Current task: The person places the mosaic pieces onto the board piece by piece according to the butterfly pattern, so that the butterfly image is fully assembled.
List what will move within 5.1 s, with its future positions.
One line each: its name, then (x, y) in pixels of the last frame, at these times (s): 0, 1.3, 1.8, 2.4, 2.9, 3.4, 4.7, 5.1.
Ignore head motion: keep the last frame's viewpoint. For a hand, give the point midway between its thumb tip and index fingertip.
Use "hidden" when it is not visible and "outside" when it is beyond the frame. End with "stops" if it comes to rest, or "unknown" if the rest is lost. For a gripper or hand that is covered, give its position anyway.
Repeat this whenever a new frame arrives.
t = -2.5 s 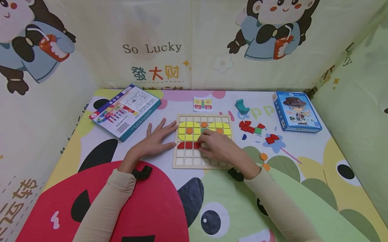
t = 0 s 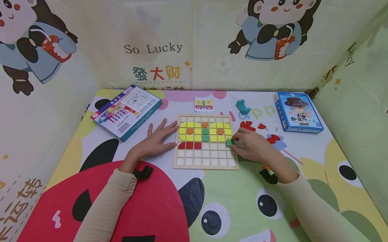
green square tile: (230, 143) (206, 145) stops
red square tile: (271, 141) (271, 141) (271, 141) (271, 140) (271, 140) (271, 140) (217, 146) (214, 146)
right hand: (232, 146) (207, 149) (212, 147) (254, 142) (274, 143) (274, 144) (218, 150) (214, 151)

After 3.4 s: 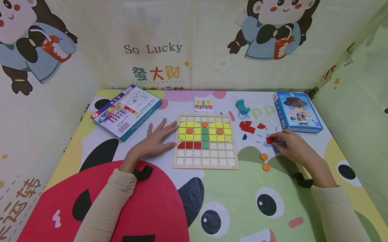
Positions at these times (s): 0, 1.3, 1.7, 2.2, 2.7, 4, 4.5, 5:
red square tile: (270, 140) (217, 146) (214, 145) stops
red square tile: (252, 130) (252, 130) (252, 130) (252, 130) (252, 130) (251, 130) (226, 143) (221, 145)
right hand: (274, 143) (217, 150) (214, 150) (214, 150) (218, 145) (250, 135) (228, 147) (222, 149)

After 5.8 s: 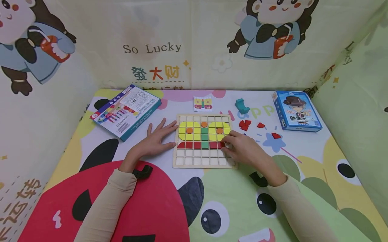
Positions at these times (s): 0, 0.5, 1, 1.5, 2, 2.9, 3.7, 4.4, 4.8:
red quarter-circle tile: (244, 128) (244, 128) (244, 128) (244, 127) (248, 129) (239, 136) (229, 144) stops
right hand: (221, 149) (242, 131) (246, 131) (246, 130) (249, 132) (237, 140) (227, 148) stops

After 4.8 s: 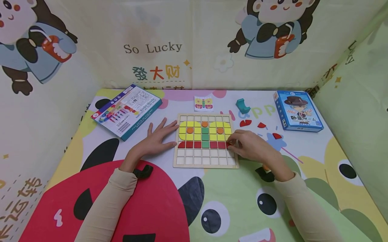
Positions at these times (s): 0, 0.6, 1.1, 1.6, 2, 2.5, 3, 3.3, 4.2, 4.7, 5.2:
red quarter-circle tile: (243, 124) (243, 124) (243, 123) (243, 126) (243, 128) (242, 126) (208, 142) (188, 150) (182, 151) stops
right hand: (229, 147) (248, 126) (242, 126) (244, 129) (245, 130) (242, 130) (206, 146) (186, 154) (181, 155) (180, 155) (198, 151)

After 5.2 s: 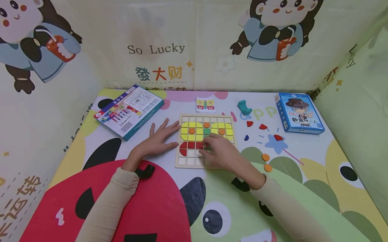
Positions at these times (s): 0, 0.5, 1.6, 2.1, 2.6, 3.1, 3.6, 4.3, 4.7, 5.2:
orange round tile: (266, 157) hidden (235, 151) (196, 152) (191, 152) stops
red quarter-circle tile: (250, 124) (250, 124) (250, 124) (250, 124) (250, 124) (250, 124) (250, 123) (249, 123) (251, 123) (235, 131)
right hand: (200, 151) (253, 153) (232, 155) (193, 157) (188, 156) (189, 155) (227, 131) (250, 126) (250, 126) (233, 135)

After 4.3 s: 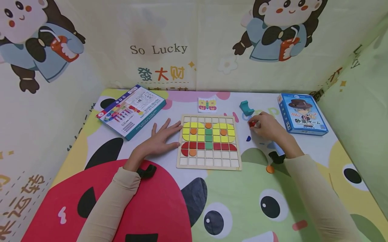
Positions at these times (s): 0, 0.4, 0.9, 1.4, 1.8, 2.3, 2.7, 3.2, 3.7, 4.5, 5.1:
red quarter-circle tile: (252, 124) (253, 124) (237, 131) (205, 151) (201, 152) stops
right hand: (252, 126) (253, 127) (234, 135) (202, 156) (197, 157) (194, 157) (195, 158) (209, 153) (243, 141) (252, 144) (253, 146)

